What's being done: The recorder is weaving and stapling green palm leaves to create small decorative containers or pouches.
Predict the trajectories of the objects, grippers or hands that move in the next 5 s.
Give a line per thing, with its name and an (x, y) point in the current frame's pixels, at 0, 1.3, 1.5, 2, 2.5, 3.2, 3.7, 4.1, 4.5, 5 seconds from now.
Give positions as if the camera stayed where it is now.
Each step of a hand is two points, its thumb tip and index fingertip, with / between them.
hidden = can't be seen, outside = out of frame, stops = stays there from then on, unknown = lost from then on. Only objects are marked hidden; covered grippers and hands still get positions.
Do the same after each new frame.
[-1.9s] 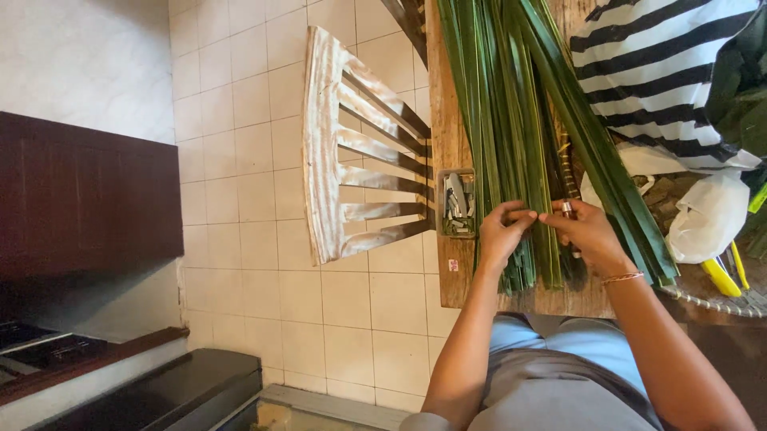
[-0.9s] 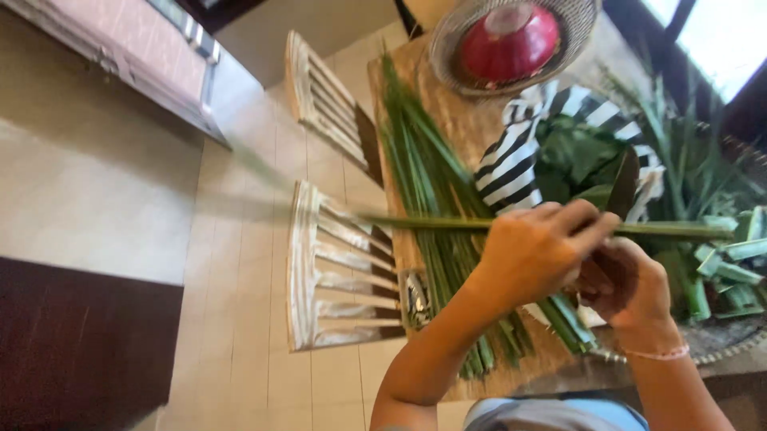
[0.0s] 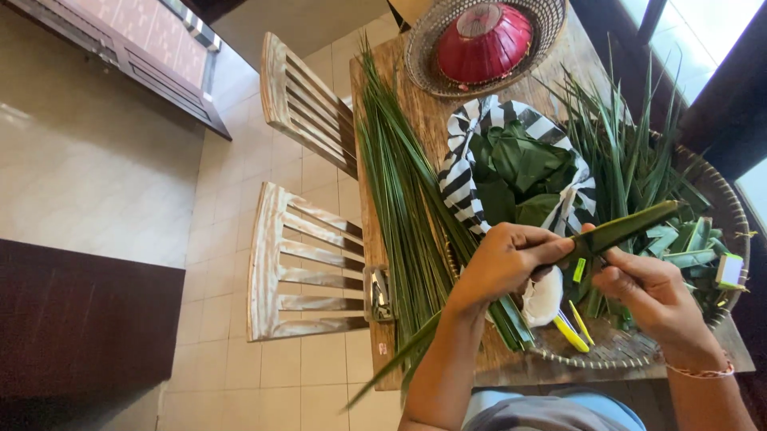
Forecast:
knife with dark blade and brown handle: (588, 261) hidden hidden hidden (650, 301) stops
yellow stapler: (573, 329) hidden hidden hidden hidden (580, 330) (498, 320) (506, 301) (488, 286) (480, 280)
long green palm leaf: (453, 314) (546, 349) (519, 314) (476, 243) (469, 252) hidden hidden hidden hidden hidden
long green palm leaf: hidden hidden hidden hidden hidden hidden (463, 273) (462, 256) (438, 246) (422, 237)
left hand: (566, 245)/(570, 258) (733, 300)/(709, 310) (680, 302)/(682, 298) (580, 348)/(579, 353) (489, 333)/(522, 327) (451, 295)/(441, 293) (473, 286)/(461, 273) (471, 270)/(476, 270) (440, 267)/(453, 255) (432, 266)/(435, 260)
right hand: (605, 271)/(589, 236) (710, 234)/(693, 245) (687, 251)/(683, 266) (639, 309)/(661, 278) (550, 303)/(546, 296) (567, 332)/(593, 305) (495, 311)/(487, 312) (487, 293)/(489, 298) (465, 286)/(466, 275) (451, 279)/(452, 269)

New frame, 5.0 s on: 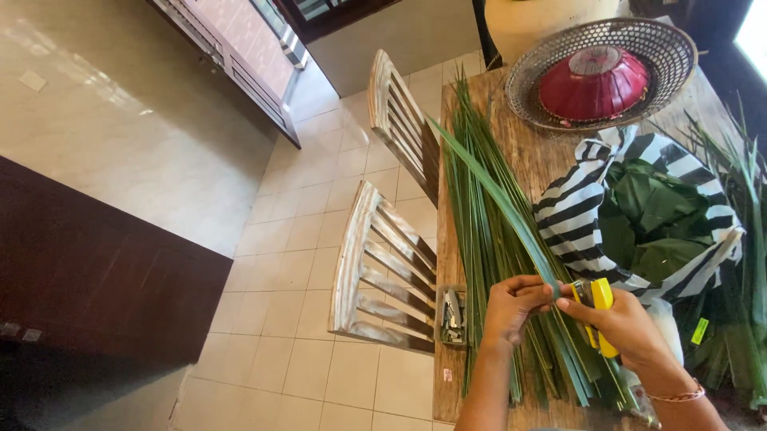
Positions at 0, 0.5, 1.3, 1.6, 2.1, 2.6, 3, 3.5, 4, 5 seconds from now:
yellow stapler: (597, 311) (624, 302) (654, 306) (618, 285) (614, 288) (563, 321) (528, 339) (473, 384) (283, 387) (175, 363)
long green palm leaf: (535, 254) (544, 257) (531, 255) (538, 251) (529, 259) (512, 269) (477, 298) (403, 395) (249, 414) (140, 386)
left hand: (548, 286)/(547, 281) (567, 291)/(561, 273) (574, 265)/(562, 252) (563, 275)/(564, 265) (548, 288)/(540, 294) (515, 310)/(511, 303) (495, 347)/(471, 360) outside/(372, 394) outside (134, 380)/(131, 385)
right hand: (564, 304)/(561, 294) (597, 299)/(592, 292) (608, 271)/(627, 275) (593, 293)/(601, 279) (570, 294)/(573, 285) (544, 326)/(546, 299) (518, 348)/(509, 324) (446, 379)/(429, 352) (257, 386)/(260, 374) (157, 353)/(163, 354)

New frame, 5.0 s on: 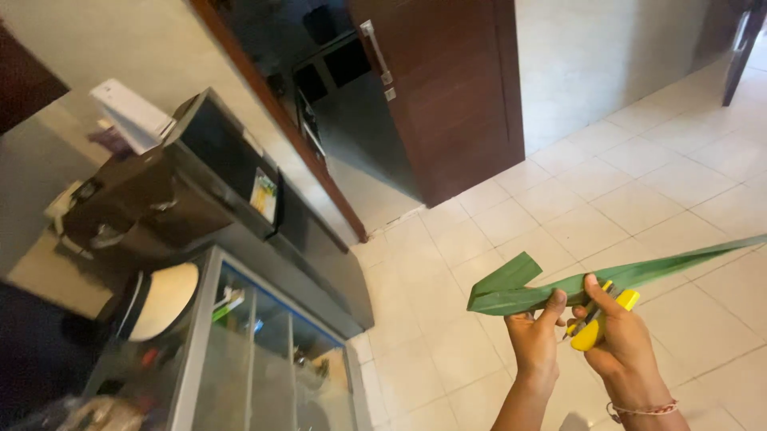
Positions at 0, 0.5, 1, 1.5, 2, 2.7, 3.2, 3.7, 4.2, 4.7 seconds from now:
yellow stapler: (602, 316) (632, 171) (668, 85) (753, 11) outside outside outside outside outside outside
long green palm leaf: (545, 296) (616, 151) (662, 71) outside outside outside outside outside outside outside
left hand: (560, 293)/(545, 290) (590, 164)/(589, 166) (636, 84)/(636, 86) outside/(723, 12) outside outside outside outside outside outside
right hand: (592, 282)/(592, 287) (605, 166)/(609, 174) (642, 83)/(647, 92) (726, 12)/(731, 20) outside outside outside outside outside outside

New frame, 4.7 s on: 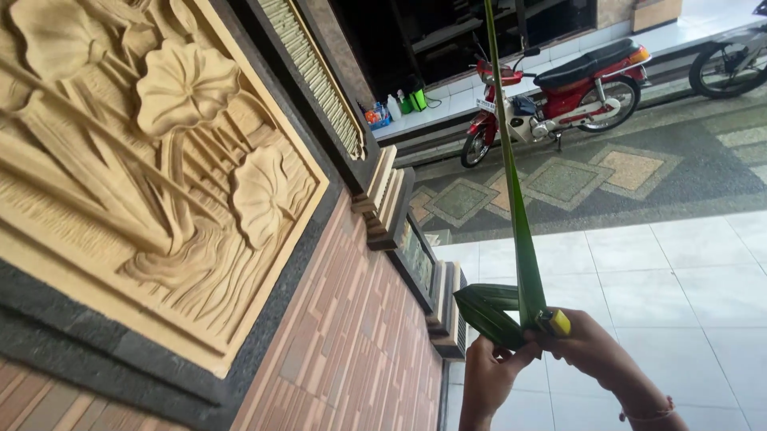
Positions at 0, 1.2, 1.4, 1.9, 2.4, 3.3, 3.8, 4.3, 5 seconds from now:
yellow stapler: (555, 322) (506, 272) (511, 273) (538, 265) (557, 237) (418, 275) outside outside hidden
long green palm leaf: (527, 302) (499, 253) (500, 254) (503, 253) (520, 231) (378, 301) outside hidden hidden
left hand: (536, 346)/(529, 344) (493, 267)/(487, 267) (496, 273)/(489, 267) (499, 268)/(494, 260) (522, 260)/(505, 226) (387, 285)/(368, 291) outside unknown
right hand: (530, 334)/(533, 333) (501, 276)/(495, 275) (503, 276)/(495, 275) (521, 253)/(518, 271) (536, 222)/(532, 225) (402, 262)/(398, 268) outside unknown

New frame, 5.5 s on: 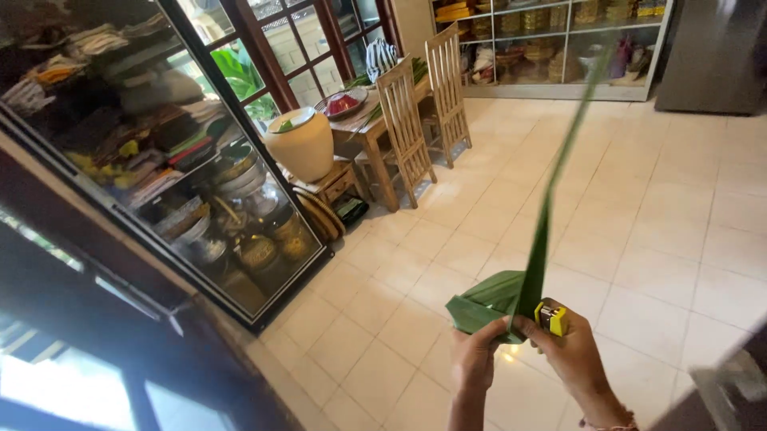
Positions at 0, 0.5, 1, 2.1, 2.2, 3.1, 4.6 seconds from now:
yellow stapler: (551, 318) (513, 218) (527, 145) (512, 63) (519, 56) outside (400, 52)
long green palm leaf: (501, 305) (482, 203) (510, 124) (501, 47) (501, 32) outside (406, 43)
left hand: (503, 320)/(496, 301) (484, 208)/(484, 203) (513, 118)/(511, 116) (503, 42)/(503, 43) (504, 33)/(502, 33) (496, 7)/outside (407, 45)/(407, 48)
right hand: (521, 321)/(524, 321) (490, 224)/(504, 217) (523, 145)/(519, 147) (511, 58)/(508, 65) (518, 46)/(513, 54) (496, 1)/outside (402, 52)/(400, 54)

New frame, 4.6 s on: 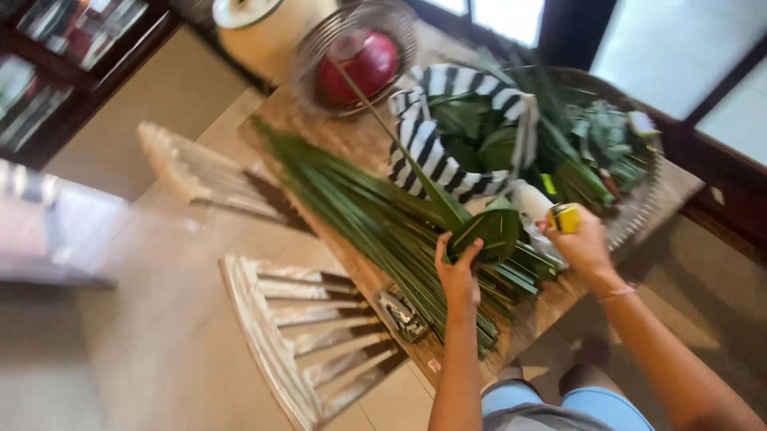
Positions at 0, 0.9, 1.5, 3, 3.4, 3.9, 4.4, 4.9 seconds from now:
yellow stapler: (563, 219) (532, 204) (575, 164) (497, 262) (487, 247) (479, 249) (492, 228) (489, 218)
long green palm leaf: (483, 235) (500, 251) (531, 184) (418, 279) (418, 279) (418, 279) hidden hidden
long green palm leaf: hidden hidden hidden hidden (462, 250) (424, 229) (393, 231) (380, 252)
left hand: (477, 241)/(460, 236) (499, 264)/(483, 269) (523, 191)/(504, 195) (435, 273)/(404, 263) (461, 264)/(447, 258) (463, 232)/(462, 251) (415, 225)/(400, 222) (419, 233)/(412, 237)
right hand: (538, 224)/(548, 215) (516, 230)/(523, 215) (575, 170)/(573, 157) (483, 241)/(481, 256) (470, 249)/(482, 254) (475, 253)/(473, 237) (483, 214)/(478, 214) (450, 228)/(470, 217)

